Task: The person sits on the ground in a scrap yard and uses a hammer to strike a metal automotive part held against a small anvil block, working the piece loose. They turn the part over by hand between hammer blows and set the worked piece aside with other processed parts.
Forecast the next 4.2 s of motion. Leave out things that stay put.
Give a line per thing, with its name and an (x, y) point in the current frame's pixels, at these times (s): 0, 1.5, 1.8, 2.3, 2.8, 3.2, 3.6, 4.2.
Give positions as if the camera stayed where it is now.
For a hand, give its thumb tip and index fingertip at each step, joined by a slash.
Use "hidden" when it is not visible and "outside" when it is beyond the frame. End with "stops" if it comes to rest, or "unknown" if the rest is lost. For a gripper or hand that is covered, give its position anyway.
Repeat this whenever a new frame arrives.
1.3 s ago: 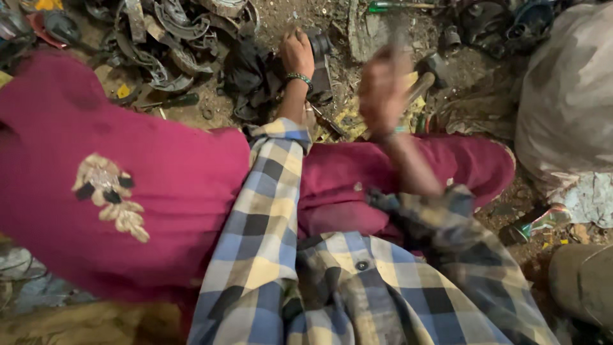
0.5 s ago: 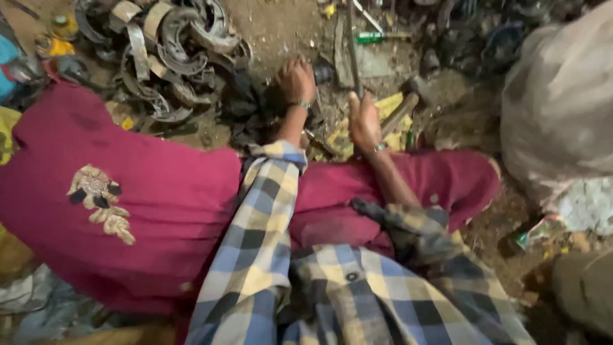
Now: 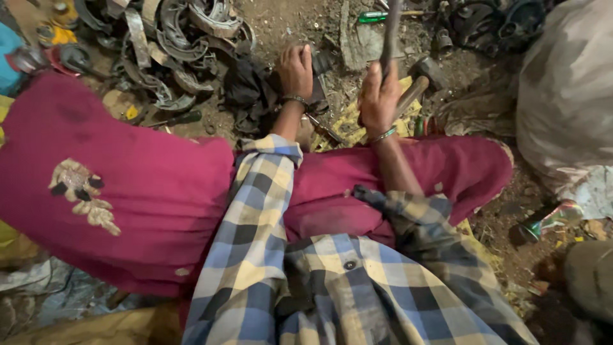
black cylindrical flanged automotive part: (319, 61) (332, 56) (328, 75) (336, 85) stops
long flat metal striking bar: (390, 40) (387, 59) stops
left hand: (309, 31)/(302, 34) (321, 12)/(335, 28) (336, 58)/(331, 45) (352, 88)/(331, 67) (344, 68)/(327, 68) (341, 69)/(325, 69) (348, 82)/(335, 68) (330, 65)/(329, 70)
right hand: (375, 56)/(371, 60) (348, 68)/(341, 62) (346, 68)/(334, 70) (349, 62)/(333, 94) (365, 70)/(344, 92) (359, 67)/(340, 87) (358, 63)/(340, 81) (362, 73)/(353, 78)

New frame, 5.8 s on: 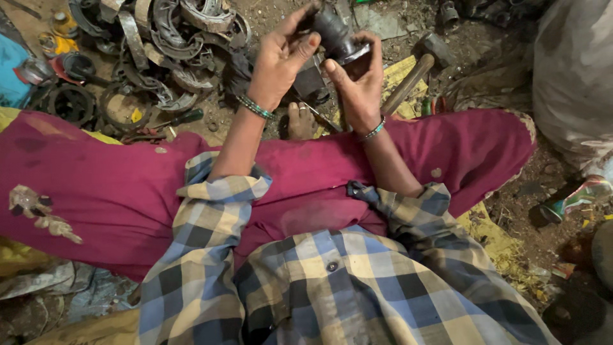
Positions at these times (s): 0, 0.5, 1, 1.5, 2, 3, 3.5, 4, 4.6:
black cylindrical flanged automotive part: (336, 36) (333, 45) (345, 54) (313, 51) (313, 57) (324, 71) (327, 63) (327, 48) (325, 54)
left hand: (320, 42)/(315, 6) (329, 55)/(322, 4) (320, 49)/(330, 13) (297, 27)/(305, 2) (310, 38)/(311, 3) (333, 71)/(327, 35) (337, 72)/(336, 28) (327, 64)/(326, 14) (320, 64)/(321, 17)
right hand: (325, 65)/(351, 37) (320, 73)/(338, 37) (323, 75)/(355, 36) (310, 77)/(336, 28) (347, 46)/(315, 57) (313, 91)/(312, 71) (313, 76)/(324, 52) (320, 72)/(340, 37) (315, 73)/(330, 45)

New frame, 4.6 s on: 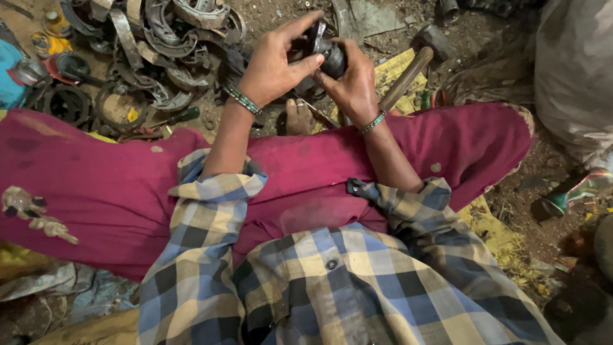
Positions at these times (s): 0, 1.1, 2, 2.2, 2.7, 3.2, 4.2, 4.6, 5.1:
black cylindrical flanged automotive part: (325, 51) (324, 82) (322, 68) (312, 48) (298, 39) (300, 36) (308, 37) stops
long flat metal striking bar: (344, 24) (344, 24) (344, 24) (344, 24) (328, 50) (336, 43) (306, 29) outside (318, 11)
left hand: (320, 61)/(320, 12) (342, 78)/(322, 58) (329, 64)/(323, 48) (317, 42)/(307, 30) (317, 35)/(293, 4) (312, 37)/outside (316, 38)/(298, 8) (314, 38)/(295, 9) (314, 37)/(297, 1)
right hand: (314, 70)/(329, 42) (315, 115)/(314, 98) (316, 96)/(322, 70) (321, 74)/(340, 36) (324, 92)/(347, 70) (339, 54)/(348, 66) (339, 55)/(349, 49) (387, 1)/outside (347, 21)/(358, 12)

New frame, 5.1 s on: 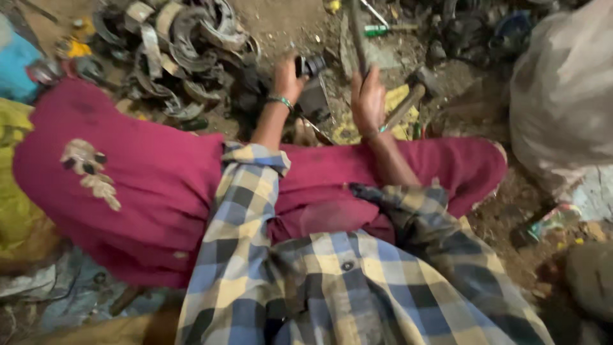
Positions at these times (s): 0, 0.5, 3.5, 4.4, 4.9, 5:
long flat metal striking bar: (358, 38) (351, 55) hidden (339, 42) (341, 51) (341, 53)
left hand: (317, 68)/(304, 36) (322, 68)/(315, 40) (318, 77)/(310, 49) (313, 68)/(302, 41) (312, 72)/(301, 45) (306, 68)/(300, 38)

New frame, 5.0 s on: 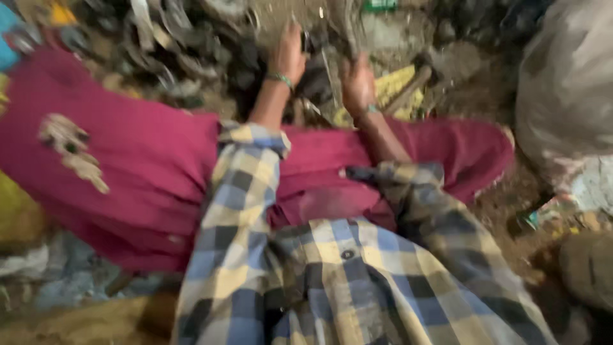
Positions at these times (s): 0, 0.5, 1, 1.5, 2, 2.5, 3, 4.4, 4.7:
black cylindrical flanged automotive part: (313, 40) (304, 50) (301, 55) (303, 45) (304, 47) (310, 42) (310, 43) (304, 44) (302, 41)
long flat metal striking bar: (348, 29) (335, 38) (318, 48) (335, 40) (326, 40) (330, 32) (328, 35) (324, 41) (325, 44)
left hand: (308, 45)/(303, 12) (316, 53)/(303, 27) (319, 63)/(292, 38) (317, 47)/(294, 25) (321, 54)/(298, 34) (310, 49)/(305, 53) (307, 49)/(304, 53) (307, 23)/(290, 16) (307, 23)/(298, 22)
right hand: (344, 28)/(358, 24) (333, 62)/(347, 63) (326, 75)/(343, 68) (334, 63)/(348, 68) (335, 61)/(340, 65) (335, 80)/(339, 48) (346, 83)/(349, 39) (346, 91)/(348, 63) (332, 92)/(343, 77)

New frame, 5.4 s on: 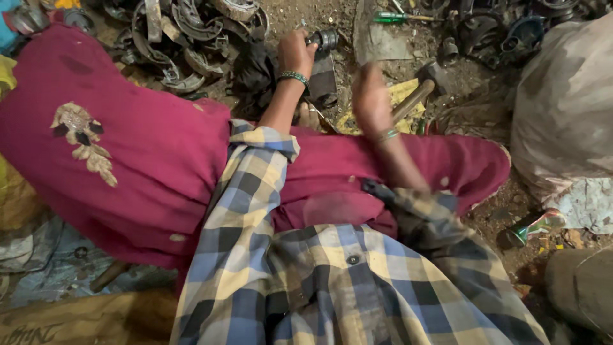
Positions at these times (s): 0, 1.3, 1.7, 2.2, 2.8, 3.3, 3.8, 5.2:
black cylindrical flanged automotive part: (322, 40) (325, 43) (325, 41) (314, 48) (314, 51) (322, 46) (315, 45) (328, 44)
long flat metal striking bar: (362, 38) (448, 42) (405, 19) (327, 46) (322, 49) (468, 2) (353, 27) (406, 11)
left hand: (322, 33)/(311, 23) (317, 38)/(314, 37) (312, 29)/(310, 31) (300, 29)/(300, 29) (317, 49)/(298, 49) (321, 43)/(310, 43) (312, 36)/(306, 37) (314, 36)/(315, 36)
right hand: (358, 58)/(367, 49) (494, 7)/outside (388, 36)/(408, 19) (348, 72)/(361, 55) (341, 96)/(350, 90) (444, 9)/outside (354, 69)/(373, 48) (389, 40)/(414, 18)

